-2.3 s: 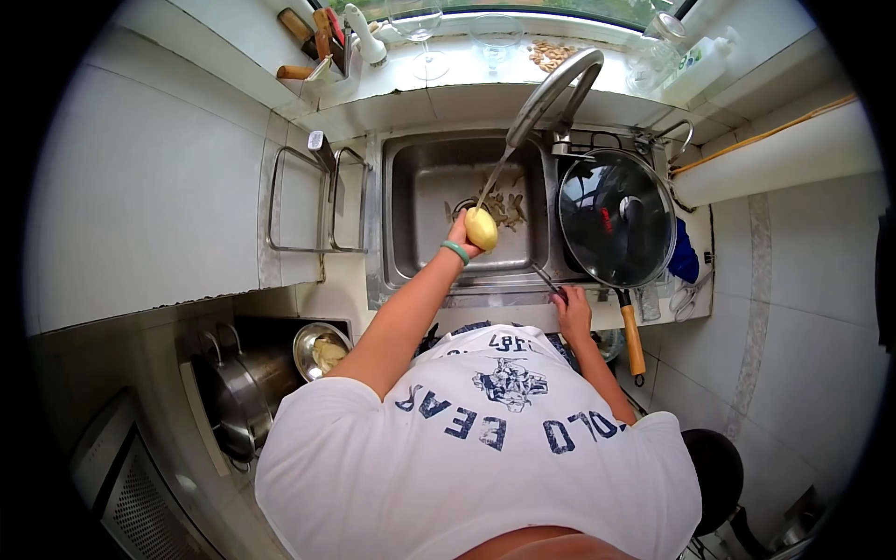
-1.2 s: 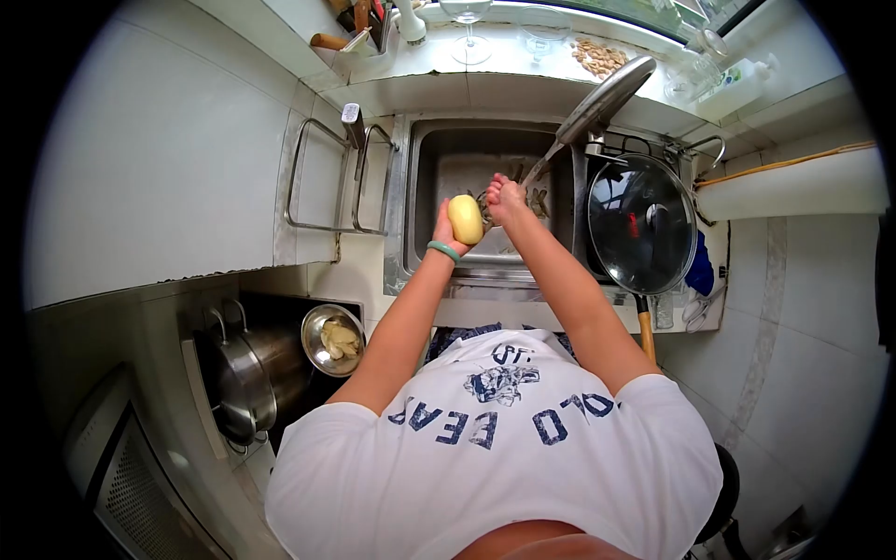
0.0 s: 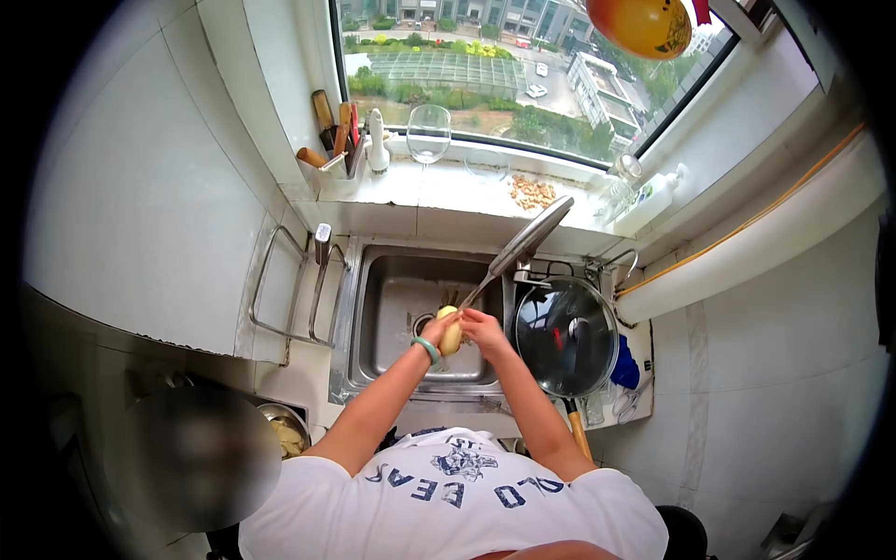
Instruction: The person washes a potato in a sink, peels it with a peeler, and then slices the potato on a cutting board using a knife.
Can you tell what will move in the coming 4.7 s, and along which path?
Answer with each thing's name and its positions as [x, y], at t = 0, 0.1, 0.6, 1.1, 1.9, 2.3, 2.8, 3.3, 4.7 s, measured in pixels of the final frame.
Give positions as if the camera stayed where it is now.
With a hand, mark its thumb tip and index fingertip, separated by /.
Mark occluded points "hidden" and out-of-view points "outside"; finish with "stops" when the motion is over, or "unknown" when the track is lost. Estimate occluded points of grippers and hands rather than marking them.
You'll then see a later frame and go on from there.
peeled potato: [449, 330] [446, 333] [418, 348] [403, 334] [388, 345] [396, 331] [453, 333] [480, 346] outside
left hand: [458, 312]/[459, 318] [450, 312]/[453, 320] [417, 325]/[415, 339] [419, 347]/[384, 303] [401, 356]/[385, 331] [410, 346]/[397, 314] [416, 361]/[427, 307] [453, 370]/[435, 349] outside
right hand: [461, 320]/[460, 312] [503, 298]/[497, 304] [553, 265]/[544, 277] [490, 352]/[482, 337] [434, 336]/[456, 335] [428, 331]/[423, 357] [458, 320]/[444, 309] [470, 359]/[469, 303] [337, 550]/[327, 523]

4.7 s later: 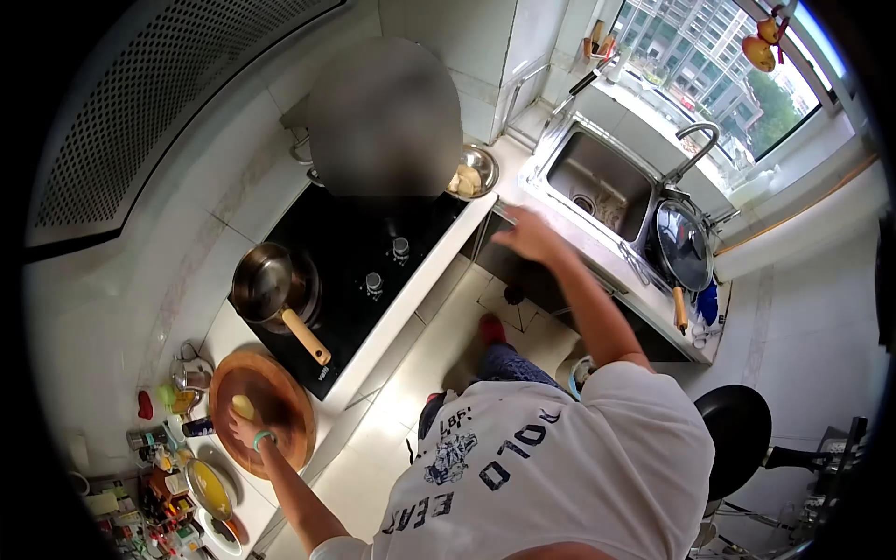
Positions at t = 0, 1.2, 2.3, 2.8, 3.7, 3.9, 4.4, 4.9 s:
steel cleaver: hidden [587, 53] [364, 310] [224, 393] [245, 424] [247, 425] [245, 412] [244, 412]
left hand: [254, 411]/[229, 405] [280, 448]/[249, 460] [262, 429]/[240, 428] [260, 422]/[236, 416] [253, 434]/[237, 427] stops
right hand: [496, 239]/[504, 214] [585, 45]/[596, 50] [402, 402]/[395, 377] [254, 424]/[262, 417] [266, 450]/[278, 438] [267, 449]/[280, 438] [269, 437]/[281, 430] [270, 435]/[278, 428]

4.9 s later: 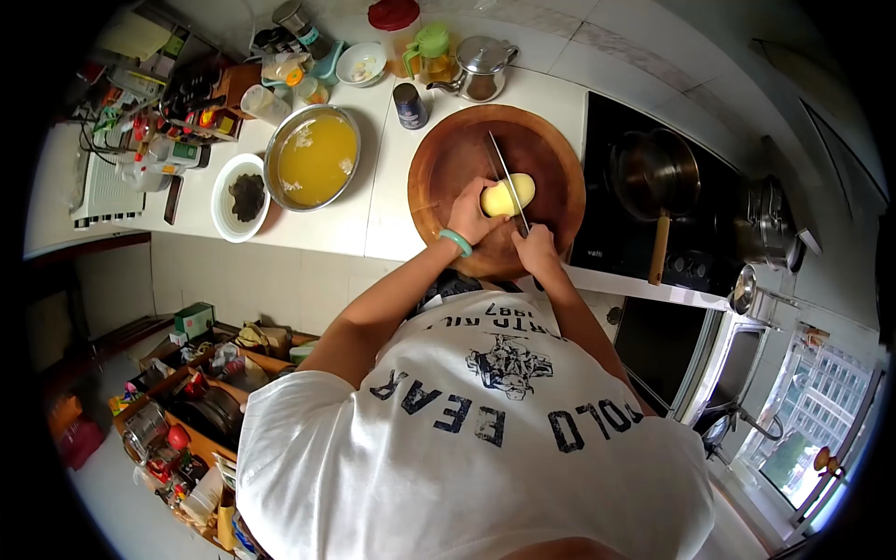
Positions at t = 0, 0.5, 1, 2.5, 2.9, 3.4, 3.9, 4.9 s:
peeled potato: [507, 195] [478, 195] [471, 191] [460, 189] [466, 189] stops
steel cleaver: [507, 179] [507, 180] [564, 163] [550, 168] [550, 168] [550, 168] [550, 168] [501, 179]
stove knob: [699, 266] [699, 266] [699, 266] [667, 260] [671, 260] stops
left hand: [506, 217]/[494, 187] [484, 214]/[479, 183] [480, 207]/[474, 176] [480, 209]/[471, 174] [480, 210]/[477, 174] [477, 217]/[461, 175] [468, 202]/[460, 179] [469, 215]/[460, 183]
right hand: [513, 231]/[523, 235] [512, 230]/[522, 235] [562, 205]/[574, 203] [671, 266]/[676, 261] [676, 266]/[677, 260] [676, 266]/[676, 260] [670, 257]/[671, 250] [503, 241]/[508, 252]

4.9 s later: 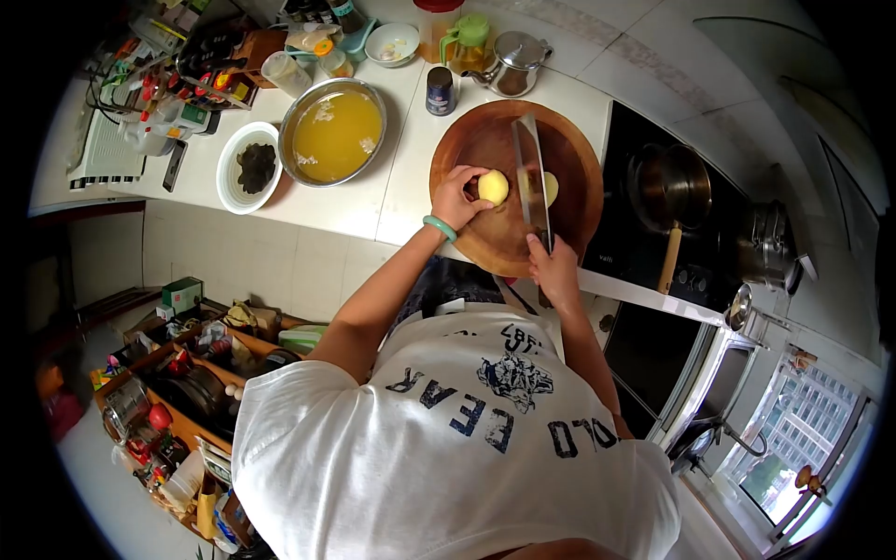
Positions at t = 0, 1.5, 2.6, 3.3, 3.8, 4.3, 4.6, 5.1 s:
peeled potato: [491, 188] [490, 187] [495, 191] [486, 195] [487, 194] [484, 196] [485, 195] [499, 213]
steel cleaver: [532, 175] [498, 174] [520, 178] [490, 195] [490, 197] [508, 196] [517, 201] [520, 204]
left hand: [492, 208]/[487, 175] [493, 203]/[493, 180] [496, 206]/[498, 170] [474, 208]/[483, 194] [477, 207]/[485, 192] [476, 212]/[492, 187] [482, 213]/[485, 184] [490, 228]/[513, 203]
right hand: [529, 237]/[531, 249] [495, 227]/[503, 237] [519, 227]/[529, 237] [501, 244]/[517, 245] [501, 246]/[518, 249] [513, 242]/[525, 251] [522, 245]/[533, 255] [523, 249]/[533, 259]

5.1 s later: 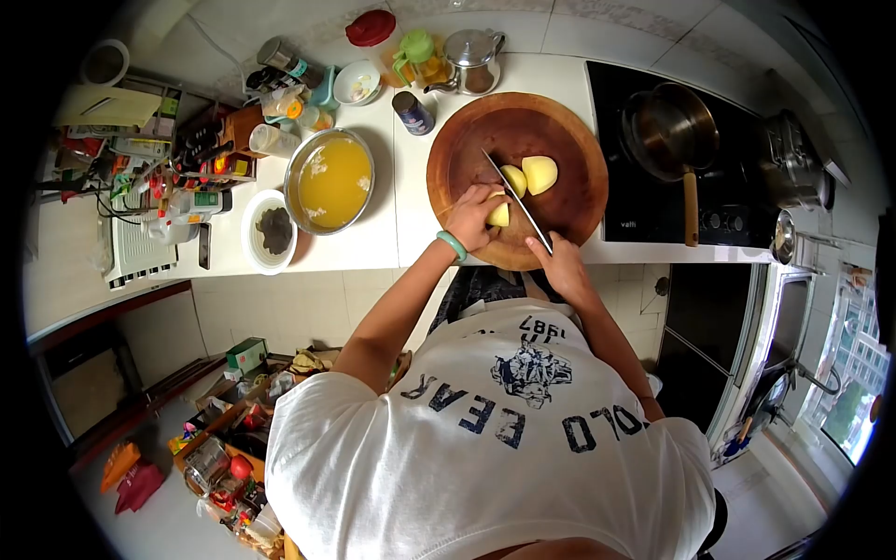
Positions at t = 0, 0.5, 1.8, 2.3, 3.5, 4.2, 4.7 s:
steel cleaver: [515, 197] [516, 198] [518, 196] [505, 210] [505, 211] [506, 207] [496, 201]
left hand: [495, 228]/[509, 198] [496, 221]/[485, 192] [495, 214]/[477, 189] [489, 220]/[494, 204] stops

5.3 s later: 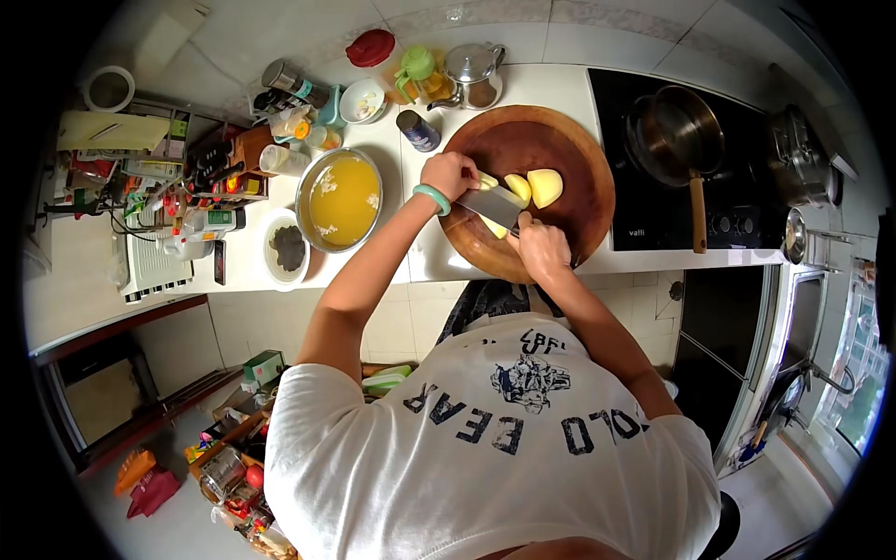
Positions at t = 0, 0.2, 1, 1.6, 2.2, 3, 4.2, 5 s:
peeled potato: [496, 228] [496, 228] [496, 228] [521, 200] stops
steel cleaver: [491, 206] [489, 207] [498, 250] [533, 228] [503, 234] [502, 234] [495, 226] [494, 224]
potato wedge: [518, 186] [518, 186] [520, 186] [479, 220] [493, 235] stops
left hand: [475, 186]/[473, 179] [481, 174]/[480, 168] [506, 191]/[516, 179] [477, 232]/[474, 220] [478, 243]/[489, 232] [471, 237]/[486, 227] stops
right hand: [509, 235]/[528, 227] [508, 238]/[527, 231] [543, 284]/[549, 279] [558, 275]/[568, 277] [539, 272]/[551, 266] [537, 274]/[549, 266] [529, 266]/[540, 260] [525, 265]/[534, 258]

